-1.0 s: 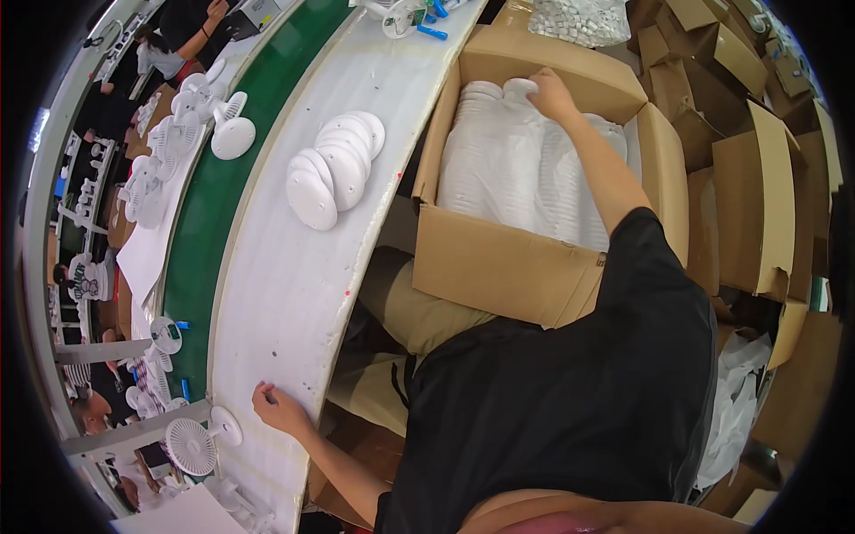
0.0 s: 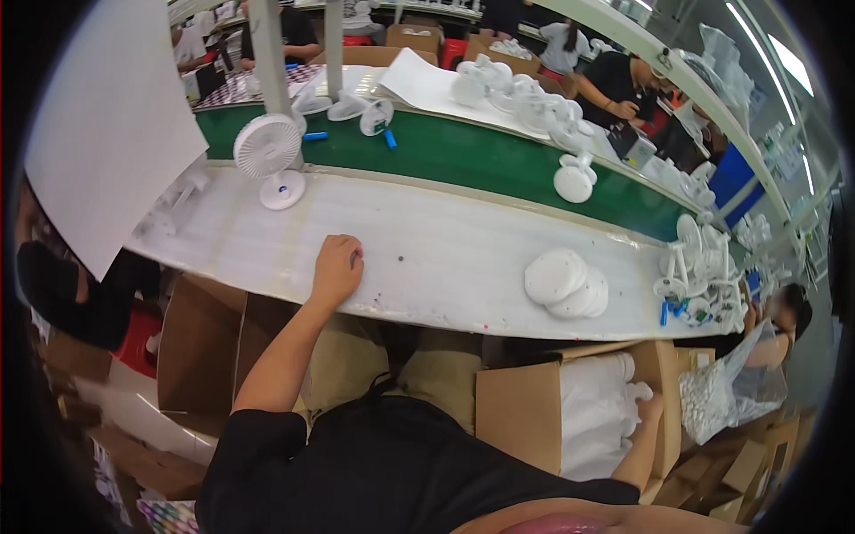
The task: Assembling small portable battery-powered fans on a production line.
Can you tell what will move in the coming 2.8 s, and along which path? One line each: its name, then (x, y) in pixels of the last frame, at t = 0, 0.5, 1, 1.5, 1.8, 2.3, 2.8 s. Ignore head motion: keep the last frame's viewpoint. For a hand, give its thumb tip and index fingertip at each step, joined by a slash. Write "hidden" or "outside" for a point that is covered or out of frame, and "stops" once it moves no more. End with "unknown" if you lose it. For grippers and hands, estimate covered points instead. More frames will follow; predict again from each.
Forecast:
stack of white round fan base covers: (640, 394) (639, 329) (519, 244) (568, 250) (580, 264) (544, 109) (473, 181)
pile of white round fan base covers: (566, 283) (566, 283) (566, 283) (597, 261) (595, 265) stops
left hand: (356, 260)/(360, 256) (332, 248)/(338, 240) (501, 236)/(502, 224) (557, 254)/(551, 235) (559, 250)/(559, 240) (521, 222)/(521, 209) (402, 117)/(399, 111)
right hand: (634, 402)/(646, 395) (652, 355)/(657, 347) (511, 252)/(529, 246) (556, 257)/(578, 245) (587, 262)/(606, 255) (565, 99)/(571, 93) (469, 162)/(464, 158)

